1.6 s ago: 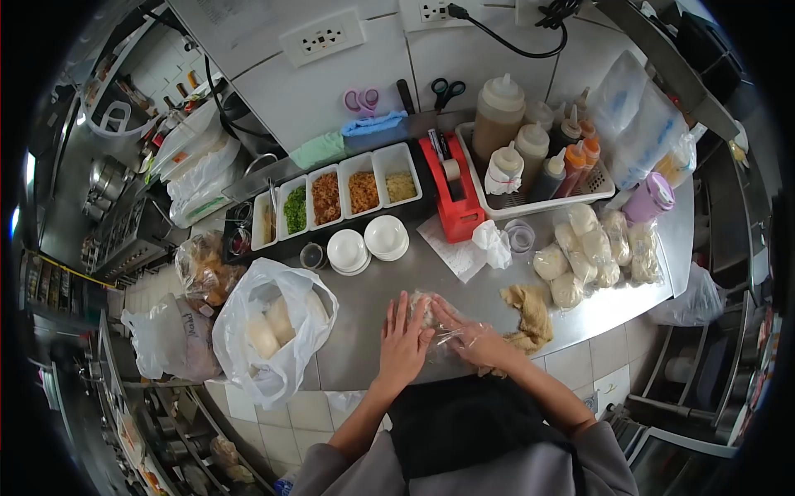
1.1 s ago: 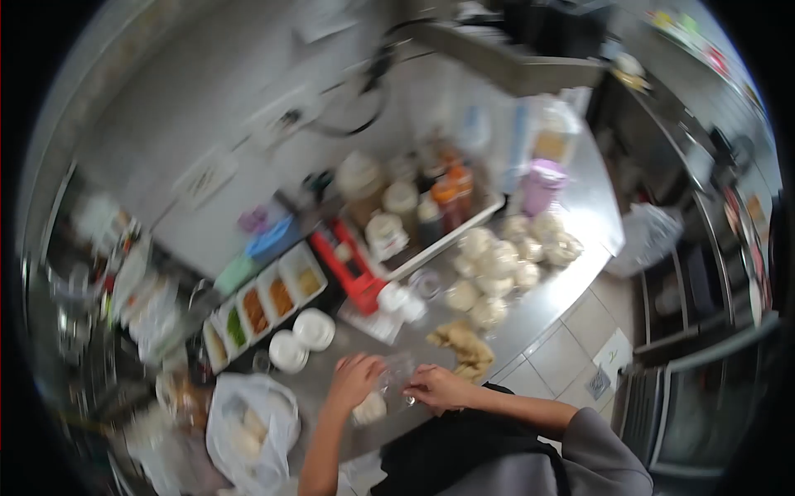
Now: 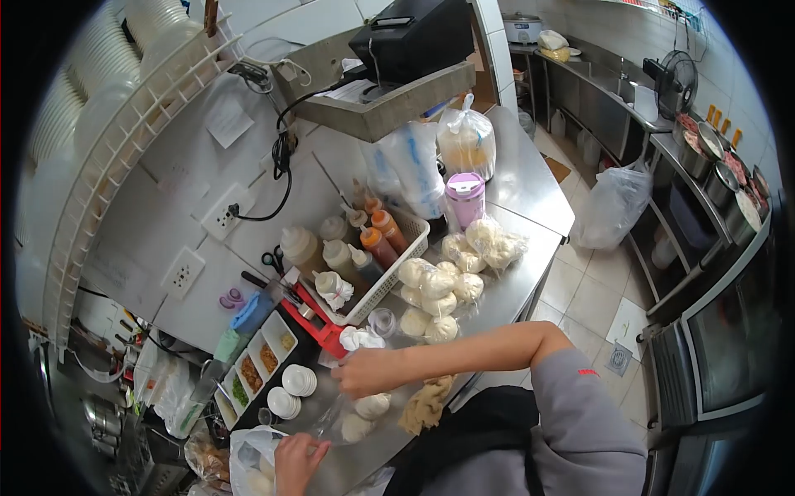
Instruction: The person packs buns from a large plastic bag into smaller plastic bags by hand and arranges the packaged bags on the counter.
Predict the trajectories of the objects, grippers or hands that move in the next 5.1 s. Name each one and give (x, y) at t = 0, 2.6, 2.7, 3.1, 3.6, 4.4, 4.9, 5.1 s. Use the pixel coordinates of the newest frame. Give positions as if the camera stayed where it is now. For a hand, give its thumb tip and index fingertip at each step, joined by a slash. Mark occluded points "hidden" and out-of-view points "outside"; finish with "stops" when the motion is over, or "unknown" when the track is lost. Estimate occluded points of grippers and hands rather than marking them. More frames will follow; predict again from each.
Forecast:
small clear bag of two buns: (360, 414) hidden hidden hidden outside (347, 435) (376, 442) (376, 441)

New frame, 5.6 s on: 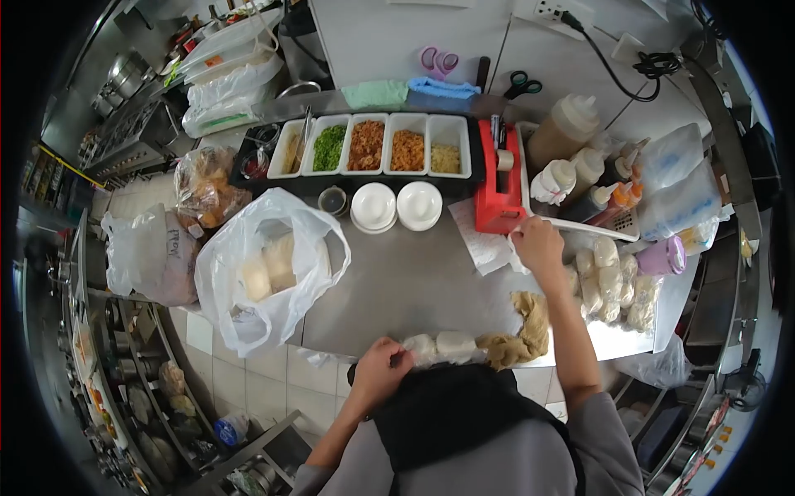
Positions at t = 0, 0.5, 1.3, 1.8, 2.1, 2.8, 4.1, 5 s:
small clear bag of two buns: (440, 348) (429, 345) (443, 347) (467, 353) (474, 324) (495, 307) (477, 308) hidden
crumpled white tissue: (517, 254) (419, 300) (419, 300) (419, 300) (412, 274) (387, 254) stops
left hand: (413, 356)/(403, 359) (411, 342)/(400, 347) (432, 353)/(422, 355) (454, 350)/(444, 347) (458, 297)/(451, 281) (496, 285)/(488, 284) (491, 332)/(510, 314) (218, 315)/(202, 301)
right hand: (512, 233)/(524, 237) (452, 355)/(456, 350) (455, 352)/(464, 351) (478, 327)/(487, 324) (497, 318)/(499, 302) (547, 270)/(550, 263) (544, 266)/(540, 257) (360, 318)/(345, 300)

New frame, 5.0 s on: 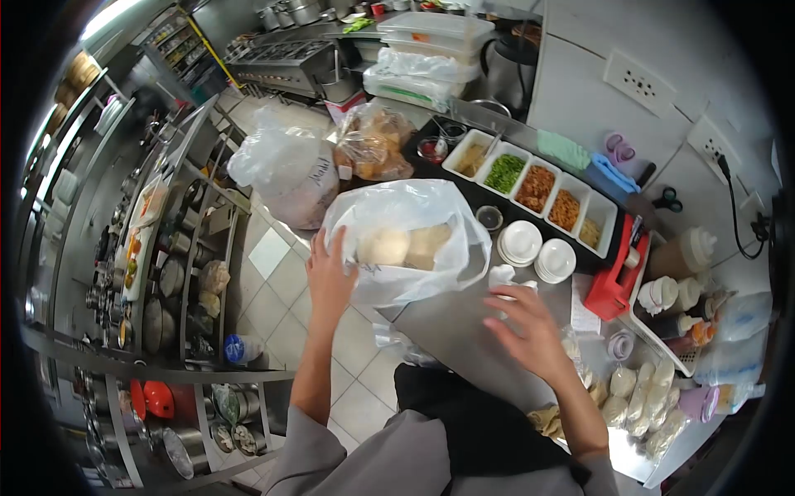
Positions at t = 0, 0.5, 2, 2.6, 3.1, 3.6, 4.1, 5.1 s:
tan cloth: (547, 422) hidden (589, 412) (598, 432) (598, 432) (598, 432) (598, 432) (569, 411)
sealed clear packet of buns: (659, 386) (659, 386) (659, 386) (657, 389) (658, 404) (624, 384) stops
sealed clear packet of buns: hidden hidden hidden (632, 383) (632, 383) (632, 383) (651, 388) (669, 402)
large white plastic bag of buns: (404, 244) (382, 243) (399, 246) stops
left hand: (344, 255)/(338, 235) (290, 232)/(284, 202) (545, 426)/(559, 422) (563, 394)/(594, 374) (560, 381)/(590, 367) (575, 383)/(614, 371) (567, 388)/(608, 368) (532, 394)/(548, 381)
right hand: (492, 326)/(491, 305) (328, 248)/(325, 237) (571, 421)/(575, 418) (648, 411)/(668, 407) (648, 428)/(666, 426) (621, 414)/(646, 407) (663, 412)/(668, 406) (547, 413)/(553, 404)

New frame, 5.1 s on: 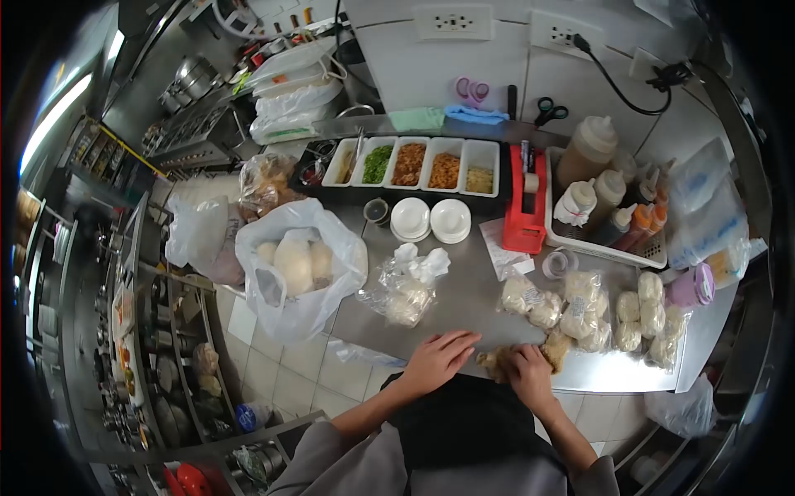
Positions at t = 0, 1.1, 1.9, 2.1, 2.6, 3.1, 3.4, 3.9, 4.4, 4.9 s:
small clear bag of two buns: (404, 299) (404, 299) (412, 303) (435, 315) (459, 325) (449, 328) (458, 342) (479, 330) (468, 342) (466, 329)
crumpled white tissue: (422, 263) (458, 237) (443, 262) stops
tan cloth: (524, 356) (542, 355) stops
left hand: (467, 352)/(476, 334) (426, 242)/(435, 215) (387, 307)/(385, 283) (445, 339)/(440, 329) (437, 303)/(439, 308) (411, 298)/(415, 300) (415, 304)/(418, 310) (437, 317)/(433, 306) (446, 315)/(441, 301) (436, 328)/(436, 308)
right hand: (505, 365)/(507, 354) (454, 247)/(451, 236) (410, 325)/(406, 316) (441, 339)/(435, 331) (460, 333)/(469, 320) (452, 345)/(464, 316) (470, 351)/(479, 327) (490, 341)/(498, 323) (477, 363)/(495, 329) (477, 347)/(491, 320)

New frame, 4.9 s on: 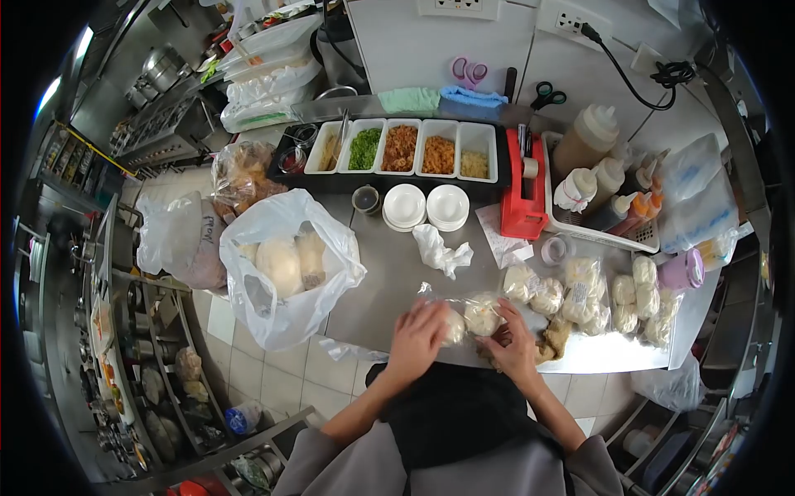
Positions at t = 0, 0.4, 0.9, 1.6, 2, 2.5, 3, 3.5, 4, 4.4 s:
small clear bag of two buns: (467, 320) (468, 325) (459, 337) (446, 334) (459, 325) (445, 317) (446, 316) (440, 313) (438, 305) (453, 322)
left hand: (442, 323)/(441, 302) (451, 344)/(453, 333) (460, 308)/(456, 304) (429, 317)/(414, 319) (461, 299)/(452, 284) (512, 325)/(506, 323) (461, 334)/(452, 298) (497, 318)/(493, 314) (499, 324)/(501, 320) (454, 285)/(454, 284)
right hand: (484, 339)/(497, 311) (483, 341)/(495, 311) (482, 349)/(492, 317) (474, 346)/(479, 315) (477, 338)/(486, 309) (477, 353)/(476, 330) (462, 340)/(470, 297) (472, 352)/(472, 328) (470, 342)/(467, 330) (473, 357)/(479, 350)

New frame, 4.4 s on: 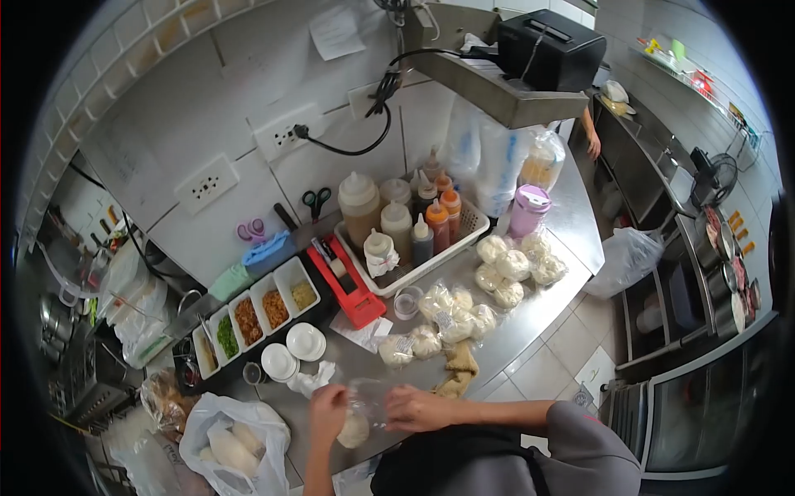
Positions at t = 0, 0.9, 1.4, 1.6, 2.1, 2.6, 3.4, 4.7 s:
small clear bag of two buns: (360, 417) (354, 421) (376, 428) (371, 428) (372, 429) (377, 427) (384, 423) (376, 416)
left hand: (342, 392)/(342, 391) (335, 450)/(335, 444) (354, 450)/(354, 445) (366, 461)/(360, 445) (374, 469)/(365, 455) (371, 461)/(371, 453) (377, 448)/(373, 450) (367, 438)/(366, 442)
right hand: (392, 430)/(393, 421) (392, 404)/(393, 397) (410, 409)/(408, 401) (409, 423)/(393, 412) (417, 431)/(405, 425) (413, 425)/(407, 421) (359, 291)/(367, 287) (373, 313)/(380, 313)

